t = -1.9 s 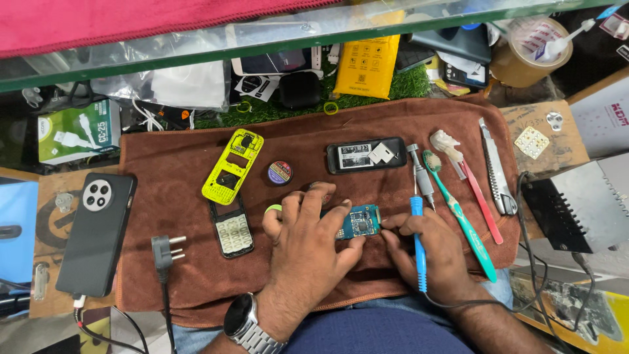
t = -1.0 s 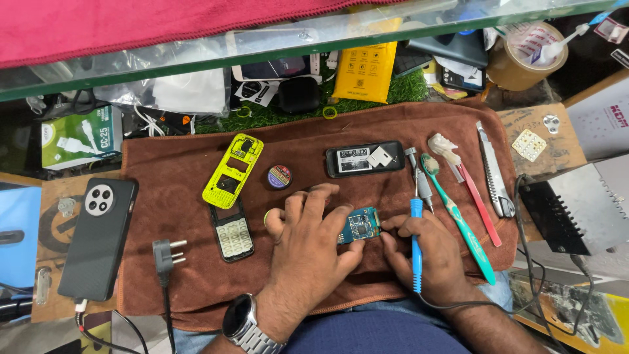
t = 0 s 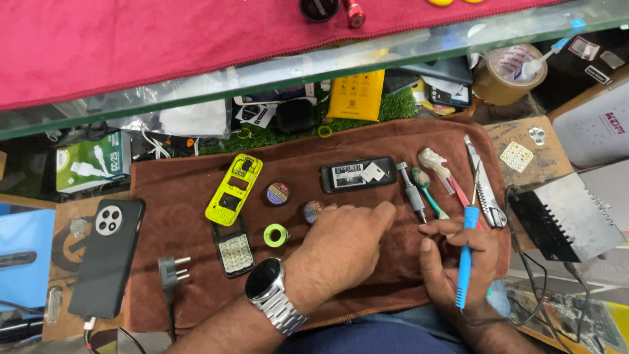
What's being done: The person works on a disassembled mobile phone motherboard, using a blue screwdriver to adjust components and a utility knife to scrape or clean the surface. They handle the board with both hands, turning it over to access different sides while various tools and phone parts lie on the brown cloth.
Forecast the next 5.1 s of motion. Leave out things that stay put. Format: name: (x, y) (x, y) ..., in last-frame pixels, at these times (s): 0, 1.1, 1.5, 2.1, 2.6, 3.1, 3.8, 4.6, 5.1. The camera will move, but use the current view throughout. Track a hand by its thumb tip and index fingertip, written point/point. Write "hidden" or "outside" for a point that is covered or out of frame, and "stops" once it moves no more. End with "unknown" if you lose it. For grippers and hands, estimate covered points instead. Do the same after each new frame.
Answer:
blue phone circuit board: hidden (423, 233) (369, 241) (360, 242) (353, 243) (360, 243) (357, 243) (354, 242) (351, 244)
blue-handled soldering iron: (468, 236) (472, 214) (437, 219) (456, 231) (419, 245) (439, 237) (429, 241) (416, 251) (407, 247)
left hand: (374, 244)/(378, 223) (384, 230)/(383, 215) (340, 245)/(335, 229) (316, 246)/(315, 234) (319, 245)/(316, 238) (324, 240)/(319, 240) (318, 243)/(319, 238) (316, 243)/(316, 239) (316, 242)/(315, 241)
right hand: (426, 244)/(455, 239) (407, 257)/(464, 215) (399, 259)/(421, 222) (456, 243)/(449, 227) (401, 246)/(404, 236) (424, 238)/(431, 235) (407, 241)/(413, 229) (397, 257)/(397, 243) (390, 252)/(393, 243)

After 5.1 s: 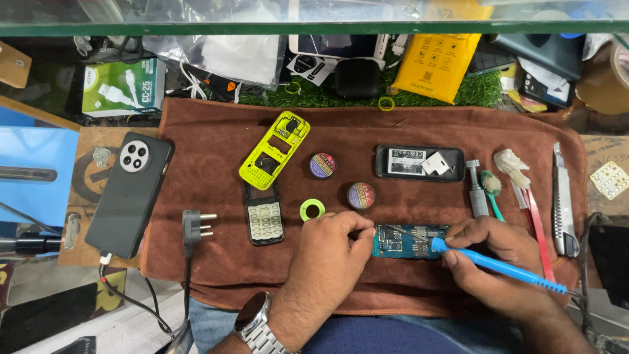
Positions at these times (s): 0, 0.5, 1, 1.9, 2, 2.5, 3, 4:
right hand: (448, 259)/(455, 250) (443, 260)/(448, 249) (440, 262)/(441, 249) (443, 260)/(448, 249) (444, 260)/(448, 250) (442, 260)/(445, 249) stops

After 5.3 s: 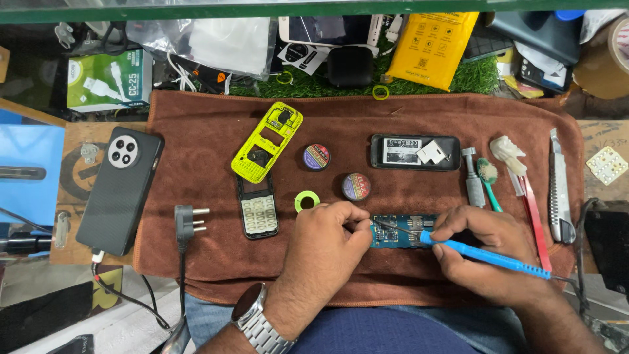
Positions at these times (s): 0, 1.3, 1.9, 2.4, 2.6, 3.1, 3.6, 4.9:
blue phone circuit board: (407, 231) (409, 234) (408, 225) (403, 218) (402, 218) (400, 219) (398, 220) (393, 222)
blue-handled soldering iron: (462, 249) (464, 238) (510, 256) (490, 259) (468, 279) (446, 297) (441, 299) (428, 306)
left hand: (366, 225)/(364, 221) (366, 227)/(363, 222) (376, 260)/(365, 215) (389, 262)/(362, 228) (383, 264)/(358, 233) (363, 249)/(353, 246) (361, 251)/(350, 247) (357, 253)/(349, 245)
right hand: (439, 250)/(439, 239) (436, 253)/(448, 216) (492, 257)/(494, 229) (484, 265)/(490, 254) (443, 278)/(461, 269) (421, 292)/(438, 287) (417, 297)/(435, 288) (405, 296)/(413, 287)

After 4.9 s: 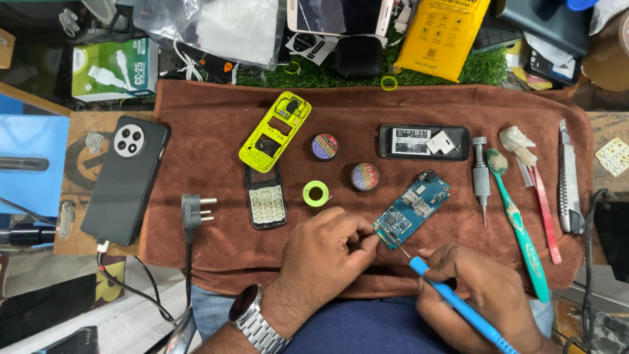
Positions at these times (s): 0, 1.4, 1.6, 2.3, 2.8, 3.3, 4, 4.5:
blue-handled soldering iron: (448, 294) (449, 292) (449, 290) (453, 286) stops
left hand: (375, 241)/(366, 233) (390, 256)/(366, 228) (390, 256)/(366, 227) (374, 241)/(365, 231) (374, 240)/(366, 236) stops
right hand: (424, 284)/(433, 275) (428, 287)/(441, 284) (429, 287)/(441, 281) (429, 279)/(442, 276) (431, 279)/(444, 277) (433, 279)/(446, 279) (430, 275)/(445, 276) (432, 273)/(446, 275)

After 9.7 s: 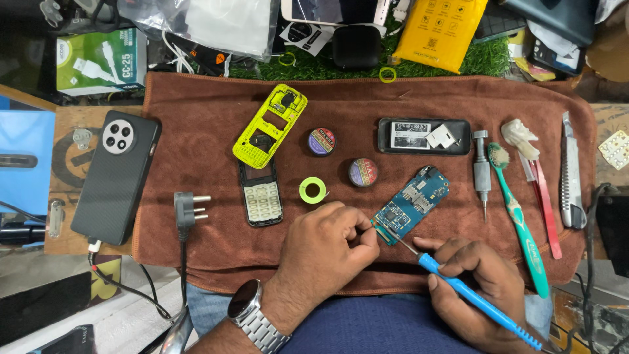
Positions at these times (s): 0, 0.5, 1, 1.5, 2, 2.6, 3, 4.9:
blue phone circuit board: (411, 206) (410, 205) (409, 205) (408, 205) (408, 206) (417, 209) (424, 208) (427, 210)
blue-handled soldering iron: (456, 284) (456, 283) (453, 283) (453, 284) (454, 288) (500, 281) (597, 288) outside
left hand: (370, 232)/(361, 232) (371, 233)/(360, 232) (371, 232)/(361, 232) (370, 233)/(360, 232) (369, 234)/(359, 234) (380, 245)/(380, 227) (382, 240)/(367, 216) (405, 246)/(388, 219)
right hand: (432, 275)/(444, 274) (430, 272)/(444, 274) (428, 273)/(441, 272) (429, 274)/(443, 274) (430, 276)/(444, 278) (472, 266)/(492, 263) (564, 266)/(587, 265) unknown

